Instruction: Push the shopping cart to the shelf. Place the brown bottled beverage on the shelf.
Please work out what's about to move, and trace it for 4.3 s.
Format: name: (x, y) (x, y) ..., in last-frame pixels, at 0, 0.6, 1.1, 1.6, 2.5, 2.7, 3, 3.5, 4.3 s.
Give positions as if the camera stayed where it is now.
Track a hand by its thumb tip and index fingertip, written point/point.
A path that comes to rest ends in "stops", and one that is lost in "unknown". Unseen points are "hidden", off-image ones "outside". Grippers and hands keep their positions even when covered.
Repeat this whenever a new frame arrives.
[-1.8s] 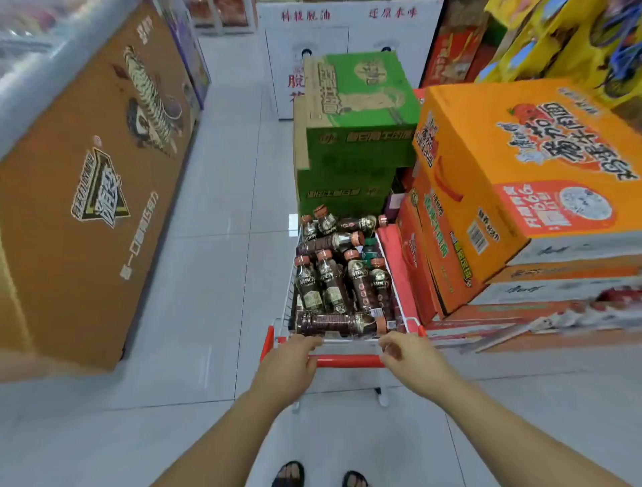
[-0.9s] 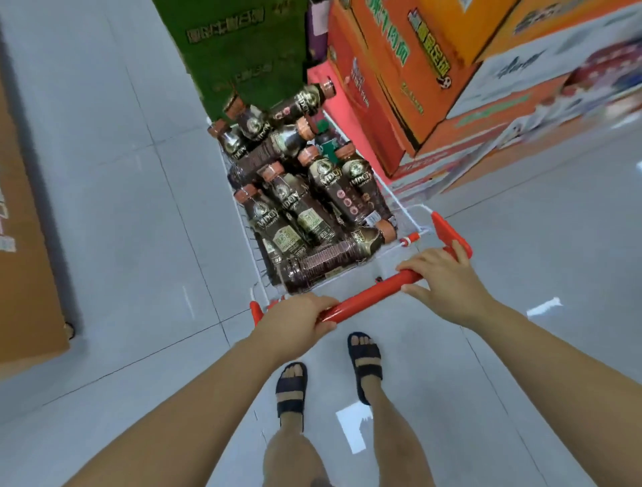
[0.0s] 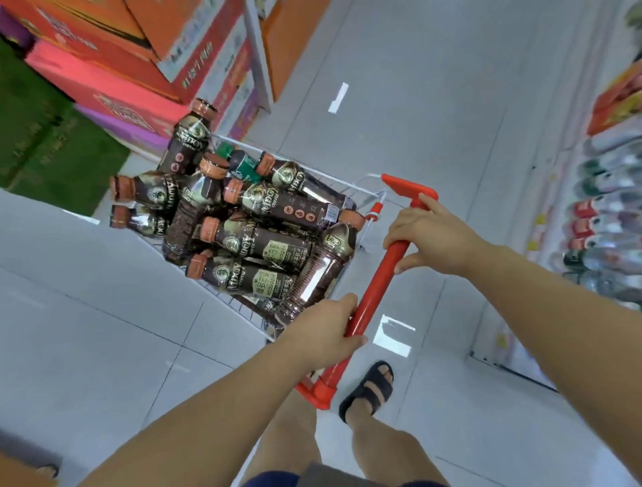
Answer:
shopping cart with red handle: (281, 246) (404, 281) (466, 253) (521, 170) (591, 43) (599, 16) outside outside outside
brown coffee bottle: (321, 269) (321, 269) (321, 269) (321, 269) (321, 269) (321, 269) (321, 269) (321, 269) outside
left hand: (367, 335)/(354, 320) (468, 407)/(455, 384) (436, 345)/(448, 327) (484, 206)/(494, 193) (574, 45)/(574, 42) (581, 15)/(587, 9) outside outside outside
right hand: (389, 269)/(380, 243) (518, 368)/(513, 338) (522, 348)/(520, 332) (550, 243)/(549, 229) (626, 81)/(623, 75) (639, 48)/(635, 44) outside outside outside

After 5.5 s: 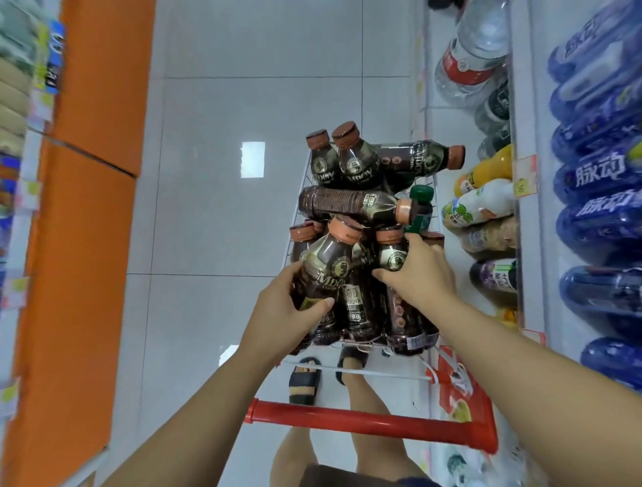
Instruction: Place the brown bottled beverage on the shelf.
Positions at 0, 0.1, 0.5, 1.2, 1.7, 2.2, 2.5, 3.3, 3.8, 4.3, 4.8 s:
brown coffee bottle: (324, 269) (328, 270) (355, 284) hidden hidden hidden hidden hidden hidden hidden hidden
brown coffee bottle: (399, 291) (400, 299) (455, 330) hidden hidden hidden hidden hidden hidden hidden hidden
left hand: (333, 299)/(317, 264) (335, 305)/(319, 268) (359, 334)/(343, 282) unknown
right hand: (373, 267)/(399, 239) (373, 278)/(399, 246) (420, 317)/(458, 268) unknown

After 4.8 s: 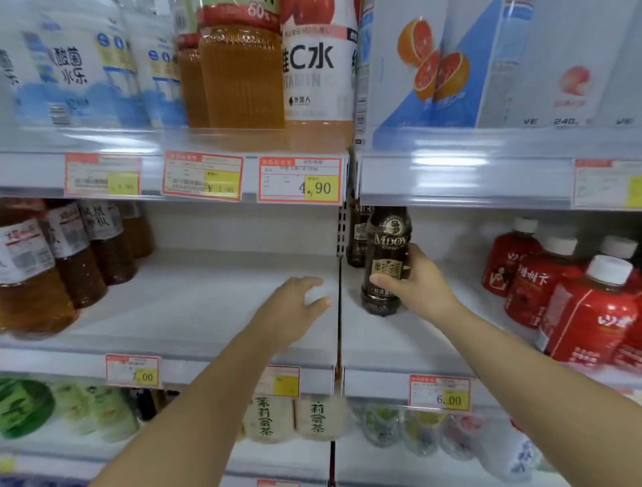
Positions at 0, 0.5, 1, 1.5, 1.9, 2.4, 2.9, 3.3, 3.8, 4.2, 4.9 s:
brown coffee bottle: (386, 259) (398, 240) (395, 229) stops
left hand: (330, 295)/(324, 275) (318, 309)/(317, 292) (315, 301)/(315, 286) (199, 431)/(214, 414) outside outside outside outside outside outside outside
right hand: (371, 276)/(387, 247) (389, 264)/(411, 234) (383, 258)/(405, 237) (235, 436)/(222, 422) outside outside outside outside outside outside outside

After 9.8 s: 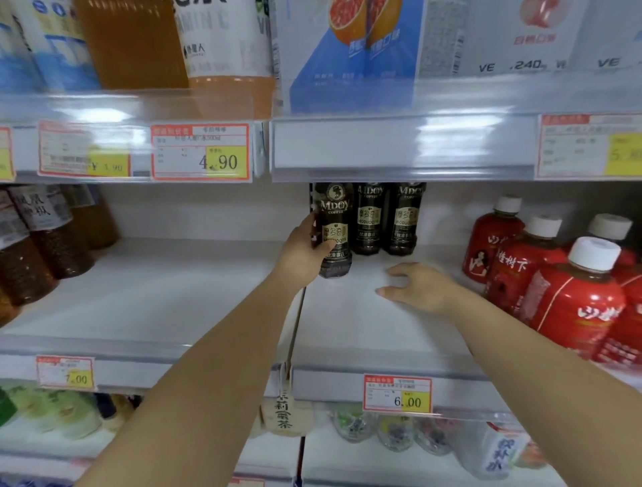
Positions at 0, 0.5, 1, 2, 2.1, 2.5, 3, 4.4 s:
brown coffee bottle: (333, 229) (329, 226) (324, 215) stops
brown coffee bottle: hidden hidden outside outside outside outside outside (435, 334)
brown coffee bottle: hidden hidden hidden outside outside outside outside (309, 312)
left hand: (333, 240)/(325, 213) (325, 238)/(316, 212) (87, 423)/(108, 398) outside outside outside outside (327, 310)/(328, 259)
right hand: (377, 286)/(387, 265) (375, 287)/(382, 264) (124, 417)/(106, 413) outside outside outside outside (413, 260)/(466, 220)

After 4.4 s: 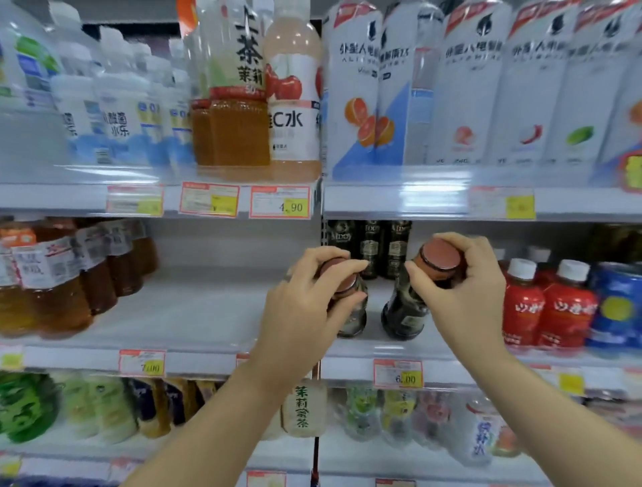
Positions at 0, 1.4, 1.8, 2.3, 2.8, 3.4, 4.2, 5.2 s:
brown coffee bottle: (341, 239) (341, 239) (341, 239) (342, 253) (342, 253) (341, 251) (344, 250) hidden
brown coffee bottle: (419, 291) (370, 255) (374, 248) (374, 248) (374, 248) (374, 248) (374, 248) hidden
brown coffee bottle: (344, 296) (302, 283) (366, 279) (414, 267) (407, 261) (403, 251) (402, 252) hidden
left hand: (361, 287)/(361, 258) (280, 262)/(263, 243) (375, 265)/(345, 226) (358, 278)/(340, 259) (376, 269)/(325, 238) (355, 276)/(330, 248) (316, 293)/(319, 270) outside
right hand: (406, 263)/(434, 238) (362, 253)/(382, 242) (363, 314)/(372, 274) (401, 270)/(415, 259) (393, 273)/(410, 252) (376, 276)/(386, 254) (335, 303)/(325, 292) outside

